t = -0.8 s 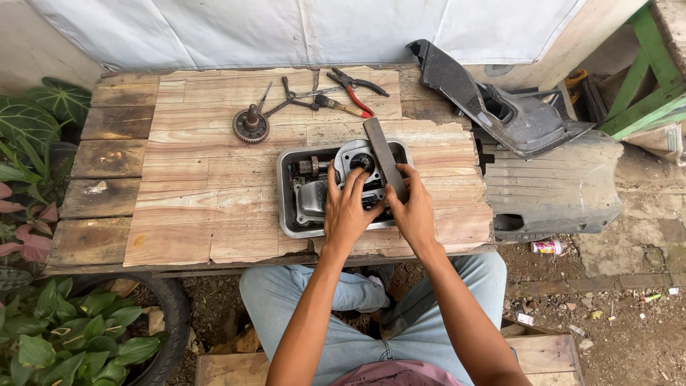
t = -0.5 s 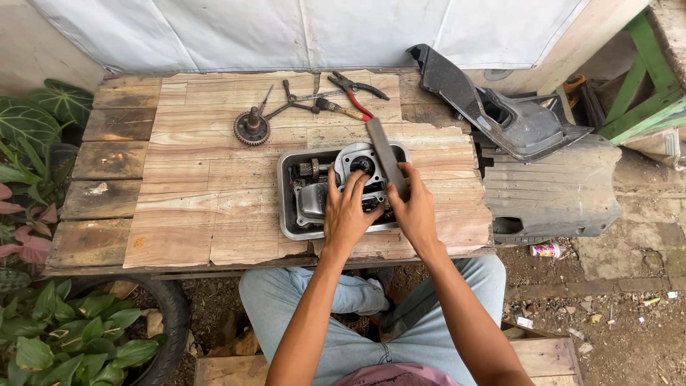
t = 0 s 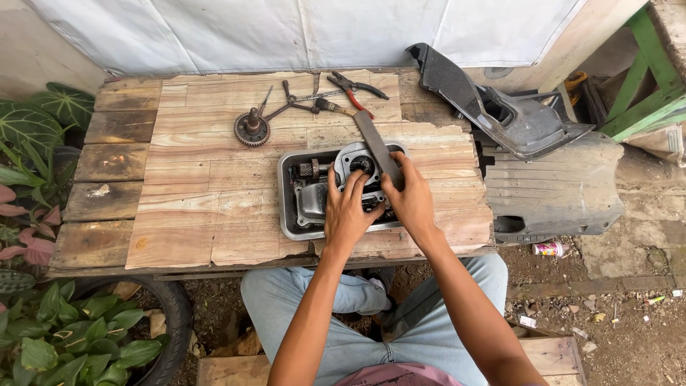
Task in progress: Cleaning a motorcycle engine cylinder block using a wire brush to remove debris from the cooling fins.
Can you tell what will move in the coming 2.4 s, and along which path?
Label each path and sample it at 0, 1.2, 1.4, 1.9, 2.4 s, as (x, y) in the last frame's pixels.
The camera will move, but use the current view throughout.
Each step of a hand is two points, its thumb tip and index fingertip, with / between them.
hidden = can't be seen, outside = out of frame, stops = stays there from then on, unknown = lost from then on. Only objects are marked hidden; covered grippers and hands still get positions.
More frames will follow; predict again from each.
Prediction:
long grey abrasive stone bar: (379, 150) (399, 157) (388, 163) (401, 153) (399, 159)
right hand: (379, 178)/(387, 153) (396, 186)/(405, 164) stops

